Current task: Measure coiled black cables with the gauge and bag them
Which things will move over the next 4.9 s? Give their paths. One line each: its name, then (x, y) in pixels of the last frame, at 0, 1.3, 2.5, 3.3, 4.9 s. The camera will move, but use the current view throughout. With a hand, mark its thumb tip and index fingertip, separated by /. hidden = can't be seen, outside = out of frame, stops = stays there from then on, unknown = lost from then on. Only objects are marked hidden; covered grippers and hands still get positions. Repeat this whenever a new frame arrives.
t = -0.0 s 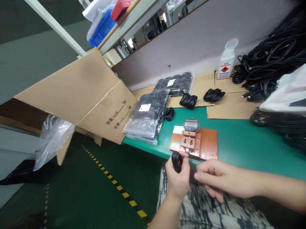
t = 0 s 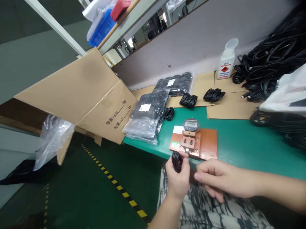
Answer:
coiled black cable: (177, 162) (179, 158) (179, 157) (179, 156) (187, 174)
left hand: (187, 158)/(186, 157) (188, 156)/(188, 155) (189, 156)/(188, 154) (189, 155)/(188, 154) (176, 163)/(197, 179)
right hand: (193, 179)/(212, 194) (192, 179)/(212, 193) (192, 178)/(212, 193) (193, 176)/(212, 193) (193, 165)/(196, 170)

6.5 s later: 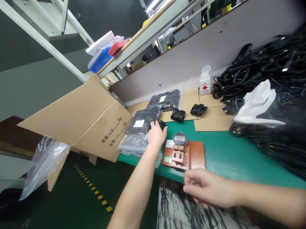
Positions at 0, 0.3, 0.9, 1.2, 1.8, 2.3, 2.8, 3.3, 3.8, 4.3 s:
coiled black cable: (174, 114) (174, 114) (175, 113) (166, 110) (153, 194) (124, 191) (135, 184) (157, 190) (181, 188) (182, 194)
left hand: (166, 127)/(159, 122) (170, 115)/(168, 113) (175, 110)/(173, 110) (163, 109)/(163, 108) (154, 194)/(155, 189) (126, 193)/(131, 187) (138, 183)/(141, 180) (164, 192)/(164, 188) (194, 192)/(190, 183) (186, 204)/(187, 191)
right hand: (179, 190)/(190, 190) (179, 192)/(189, 191) (183, 190)/(188, 189) (181, 190)/(188, 189) (178, 189)/(190, 193) (173, 187)/(186, 193) (173, 183)/(186, 189) (174, 187)/(184, 190) (185, 185)/(189, 191) (183, 180)/(191, 188)

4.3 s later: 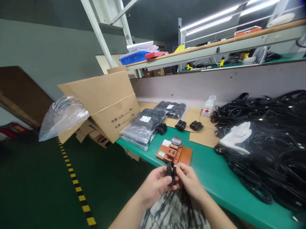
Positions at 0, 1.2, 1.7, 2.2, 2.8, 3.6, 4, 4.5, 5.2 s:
left hand: (173, 177)/(176, 171) (168, 188)/(168, 168) (168, 180)/(169, 164) (166, 177)/(173, 164) (164, 174)/(166, 161) (168, 173)/(164, 182) (167, 172)/(161, 176) (167, 169)/(162, 172) (167, 167)/(163, 171)
right hand: (174, 164)/(176, 174) (165, 173)/(171, 177) (167, 163)/(169, 171) (168, 160)/(170, 170) (167, 163)/(169, 170) (170, 169)/(170, 171) (175, 173)/(166, 163) (174, 169)/(167, 160) (174, 169)/(167, 160)

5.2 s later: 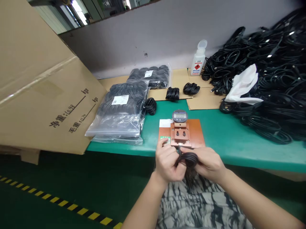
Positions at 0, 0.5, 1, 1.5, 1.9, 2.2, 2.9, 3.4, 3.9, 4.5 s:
coiled black cable: (187, 160) (188, 157) (187, 156) (187, 155) (186, 153) (186, 152) (185, 152) (184, 154) (182, 151) (184, 169)
left hand: (182, 159)/(178, 166) (182, 157)/(178, 168) (182, 155)/(179, 166) (182, 154)/(180, 165) (182, 152)/(180, 164) (182, 152)/(180, 164) (182, 152)/(179, 163) (180, 152)/(180, 162) (177, 149)/(179, 158) (182, 172)/(187, 173)
right hand: (192, 157)/(180, 150) (192, 155)/(182, 151) (191, 154)/(181, 151) (190, 152)/(183, 153) (190, 151)/(187, 157) (190, 151)/(189, 159) (190, 150)/(188, 158) (189, 151)/(186, 159) (186, 149)/(186, 159) (197, 169)/(190, 160)

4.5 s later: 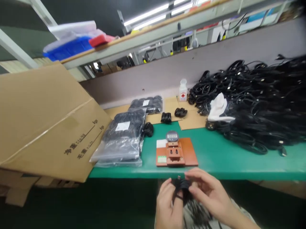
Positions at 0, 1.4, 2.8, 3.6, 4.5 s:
coiled black cable: (181, 188) (179, 199) (178, 196) (182, 200) (176, 179)
left hand: (180, 191)/(186, 193) (192, 199)/(187, 196) (188, 202)/(185, 192) (194, 218)/(179, 183) (187, 192)/(176, 166)
right hand: (191, 185)/(186, 178) (188, 198)/(184, 196) (187, 196)/(183, 195) (183, 183)/(185, 192) (183, 174)/(176, 173)

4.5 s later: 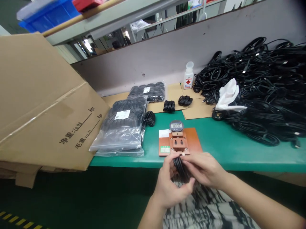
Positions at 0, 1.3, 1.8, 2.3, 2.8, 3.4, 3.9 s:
coiled black cable: (181, 169) (176, 161) (176, 158) (176, 158) (176, 157) (178, 164) (188, 183)
left hand: (191, 181)/(180, 156) (187, 170)/(174, 146) (187, 168)/(174, 144) (187, 168)/(175, 144) (186, 168)/(174, 145) (191, 174)/(172, 150) (207, 198)/(181, 165)
right hand: (188, 164)/(180, 163) (186, 158)/(178, 155) (185, 156)/(183, 159) (185, 156)/(184, 159) (184, 157)/(183, 159) (185, 158)/(183, 163) (194, 174)/(192, 178)

